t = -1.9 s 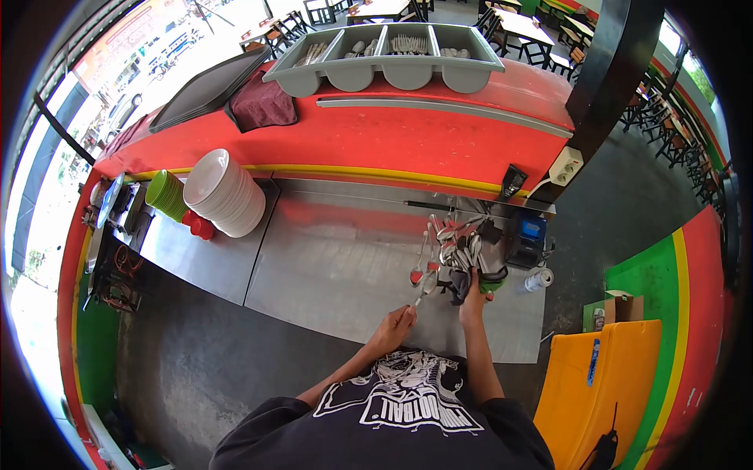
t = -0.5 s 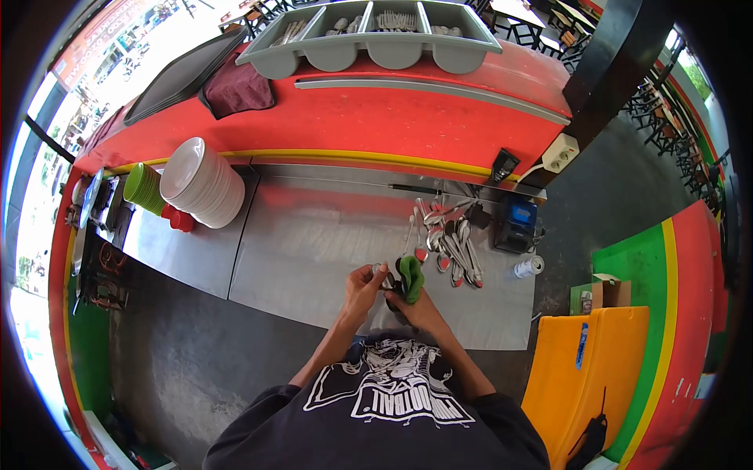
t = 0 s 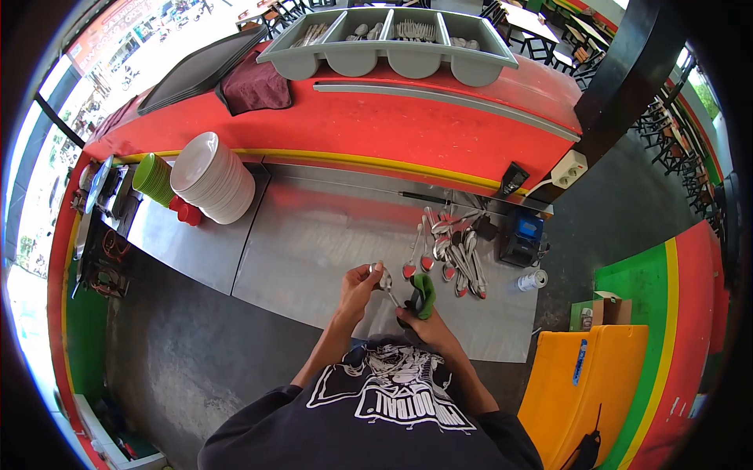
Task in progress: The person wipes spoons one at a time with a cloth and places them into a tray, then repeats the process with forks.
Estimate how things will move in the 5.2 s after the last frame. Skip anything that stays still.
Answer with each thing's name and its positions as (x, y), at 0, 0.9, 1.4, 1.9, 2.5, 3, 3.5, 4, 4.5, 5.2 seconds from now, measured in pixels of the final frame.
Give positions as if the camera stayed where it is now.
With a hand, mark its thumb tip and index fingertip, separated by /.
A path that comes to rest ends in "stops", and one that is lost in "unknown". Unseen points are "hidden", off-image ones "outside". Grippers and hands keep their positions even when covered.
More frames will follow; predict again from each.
green and grey cloth: (421, 296) (429, 305) (451, 288) (423, 265) (472, 258) (442, 294) (448, 287) (428, 293) (436, 300) (460, 283)
metal spoon: (391, 291) (390, 263) (383, 250) (419, 301) (434, 308) (418, 301) (419, 314) (412, 286) (411, 277) (432, 216)
left hand: (380, 264)/(385, 273) (406, 277)/(408, 278) (383, 272)/(393, 278) (417, 313)/(418, 321) (420, 321)/(418, 328) (414, 295)/(418, 310) (410, 291)/(409, 298) (408, 260)/(408, 266) (403, 238)/(401, 252) (428, 169)/(424, 170)
right hand: (398, 310)/(405, 312) (411, 311)/(420, 304) (426, 291)/(433, 281) (420, 279)/(437, 268) (462, 262)/(464, 262) (435, 286)/(428, 283) (429, 290)/(428, 287) (408, 303)/(411, 305) (415, 311)/(417, 310) (441, 291)/(447, 277)

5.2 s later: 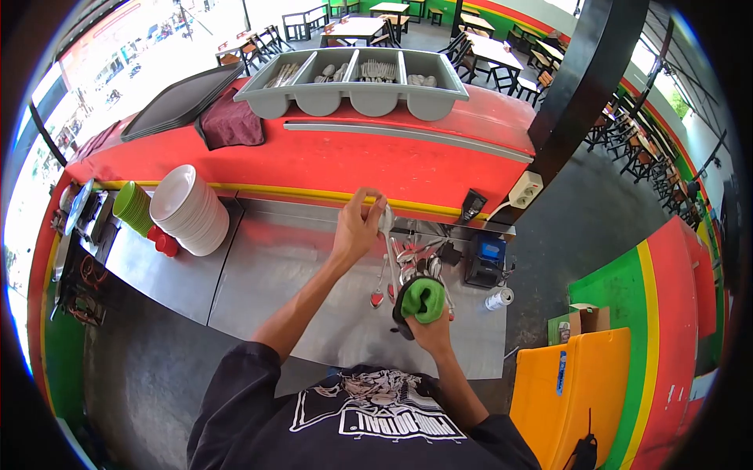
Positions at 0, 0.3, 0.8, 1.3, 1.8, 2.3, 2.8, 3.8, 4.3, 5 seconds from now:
green and grey cloth: (420, 302) (451, 223) (461, 91) (444, 78) (440, 76) (468, 111) (438, 318) (405, 301) (390, 321) (406, 317)
metal spoon: (389, 242) (419, 154) (426, 62) (425, 62) (415, 79) hidden hidden hidden hidden hidden
metal spoon: (380, 283) (380, 283) (380, 283) (380, 283) (380, 283) (380, 283) (380, 283) (372, 317) (379, 313) (388, 327)
left hand: (384, 199)/(381, 200) (410, 113)/(409, 111) (412, 54)/(415, 51) (422, 60)/(420, 57) (422, 63)/(421, 59) (417, 93)/(424, 92) (381, 305)/(372, 309) (356, 286)/(358, 291) (382, 293)/(379, 297) (392, 333)/(388, 336)
right hand: (403, 310)/(408, 297) (438, 234)/(443, 219) (462, 104)/(465, 95) (457, 87)/(454, 84) (455, 87)/(454, 83) (468, 122)/(472, 109) (429, 324)/(431, 320) (414, 304)/(413, 295) (376, 333)/(379, 328) (394, 317)/(397, 316)

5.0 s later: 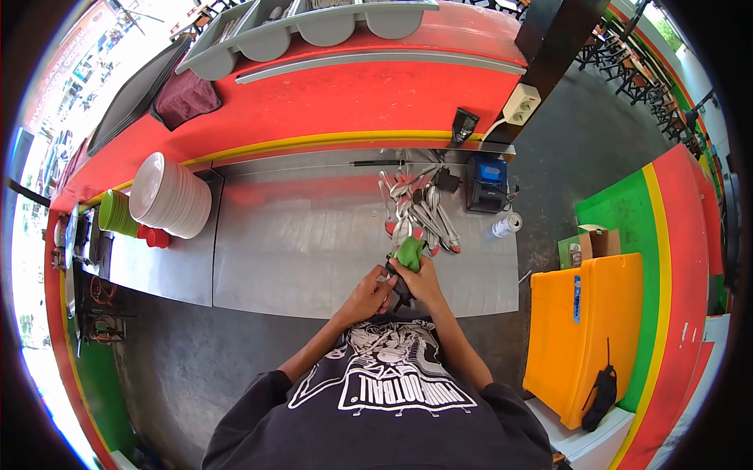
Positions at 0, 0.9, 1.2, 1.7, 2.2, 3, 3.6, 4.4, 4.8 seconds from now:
green and grey cloth: (407, 258) (411, 240) (479, 222) (408, 228) (457, 217) (418, 243) (385, 235) stops
metal spoon: (387, 275) (396, 276) (392, 266) (390, 276) (392, 268) (411, 300) (389, 292) (367, 277) (379, 285)
left hand: (394, 279)/(390, 283) (381, 294)/(380, 293) (372, 289)/(375, 301) (383, 283)/(378, 300) (373, 286)/(366, 314) (390, 318)/(390, 319) (368, 309)/(364, 330) (355, 297)/(357, 324) (366, 301)/(356, 320)
right hand: (393, 261)/(397, 259) (414, 249)/(421, 241) (471, 219)/(471, 217) (405, 229)/(403, 226) (453, 210)/(446, 213) (411, 242)/(413, 242) (378, 240)/(380, 237) (381, 243)/(380, 234) (375, 248)/(382, 250)

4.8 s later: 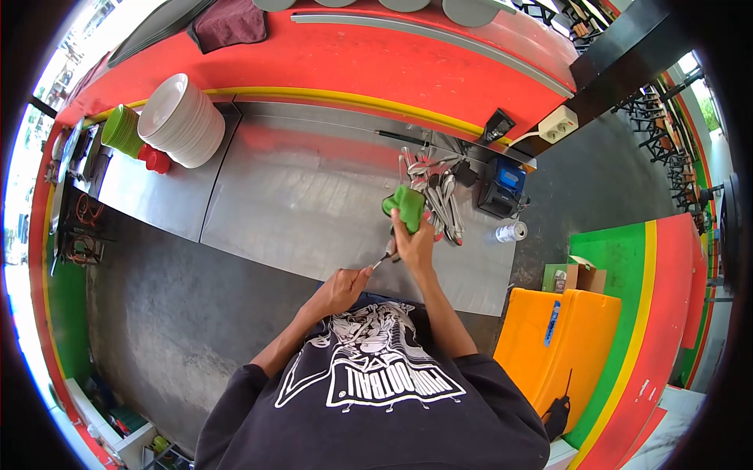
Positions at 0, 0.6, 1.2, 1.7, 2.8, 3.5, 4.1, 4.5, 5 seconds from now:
green and grey cloth: (405, 209) (374, 226) (367, 203) (357, 210) (439, 142) outside outside outside (426, 191)
metal spoon: (384, 256) (377, 226) (355, 189) (343, 184) (411, 69) outside outside outside hidden
left hand: (369, 269)/(353, 286) (358, 247)/(354, 275) (346, 178)/(352, 183) (344, 161)/(340, 173) (403, 30)/(418, 27) outside outside outside (347, 200)/(357, 191)
right hand: (392, 217)/(396, 221) (374, 233)/(364, 237) (360, 199)/(355, 220) (339, 208)/(343, 225) (414, 137)/(421, 136) outside outside outside (413, 187)/(422, 188)

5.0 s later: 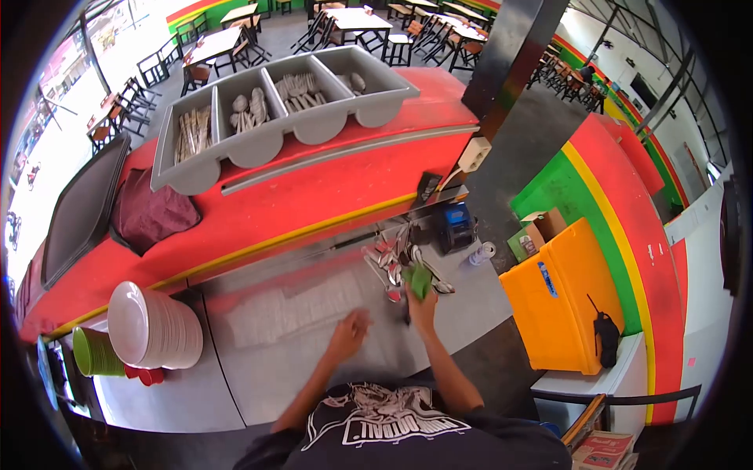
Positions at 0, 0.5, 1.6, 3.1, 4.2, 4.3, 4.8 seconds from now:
green and grey cloth: (418, 280) (386, 300) (399, 332) (383, 327) (390, 295) (414, 291) (363, 333)
metal spoon: (385, 283) (387, 282) (364, 343) (344, 354) stops
metal spoon: hidden hidden hidden (363, 349) (364, 355) (351, 355) (349, 359)
left hand: (365, 326)/(367, 314) (329, 336)/(330, 331) (361, 362)/(363, 364) (358, 362)/(361, 371) (357, 374)/(359, 382) (348, 371)/(353, 379) (349, 367)/(353, 375)
right hand: (407, 284)/(412, 278) (391, 309)/(396, 295) (404, 319)/(392, 325) (373, 333)/(373, 330) (381, 294)/(392, 300) (404, 286)/(406, 293) (351, 350)/(353, 340)

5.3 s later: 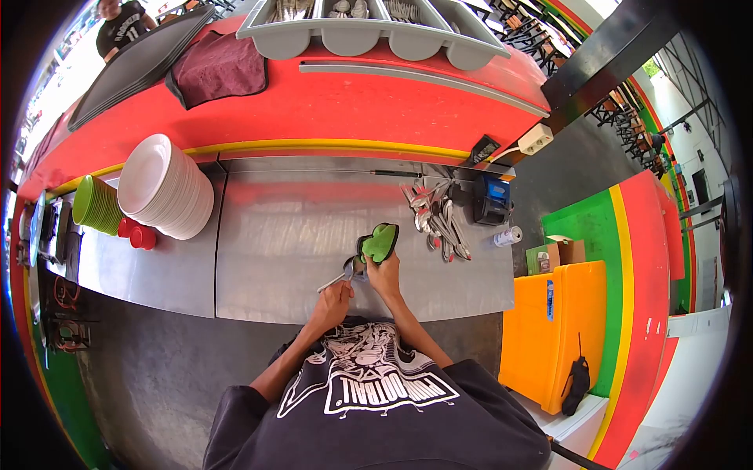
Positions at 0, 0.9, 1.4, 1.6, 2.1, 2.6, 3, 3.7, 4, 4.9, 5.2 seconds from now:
green and grey cloth: (378, 244) (370, 270) (370, 303) (390, 313) (419, 344) (408, 336) (386, 331) (347, 353) (366, 344) (440, 267) (464, 245)
metal spoon: (352, 271) (350, 290) (360, 320) (380, 340) (402, 366) (393, 374) (344, 365) (319, 356) (338, 346) (411, 262) (434, 229)
left hand: (346, 285)/(347, 294) (350, 301)/(353, 311) (362, 330)/(367, 340) (380, 354)/(382, 364) (401, 374)/(403, 392) (388, 390)/(379, 406) (341, 383)/(345, 397) (316, 372)/(320, 391) (334, 366)/(331, 380) (397, 244)/(405, 251) (428, 231)/(432, 239)
right hand: (367, 250)/(374, 241) (363, 281)/(366, 271) (371, 317)/(373, 305) (392, 323)/(396, 312) (428, 340)/(414, 337) (397, 332)/(393, 335) (386, 327)/(378, 320) (329, 360)/(328, 350) (345, 351)/(347, 343) (431, 281)/(423, 268) (449, 262)/(447, 243)

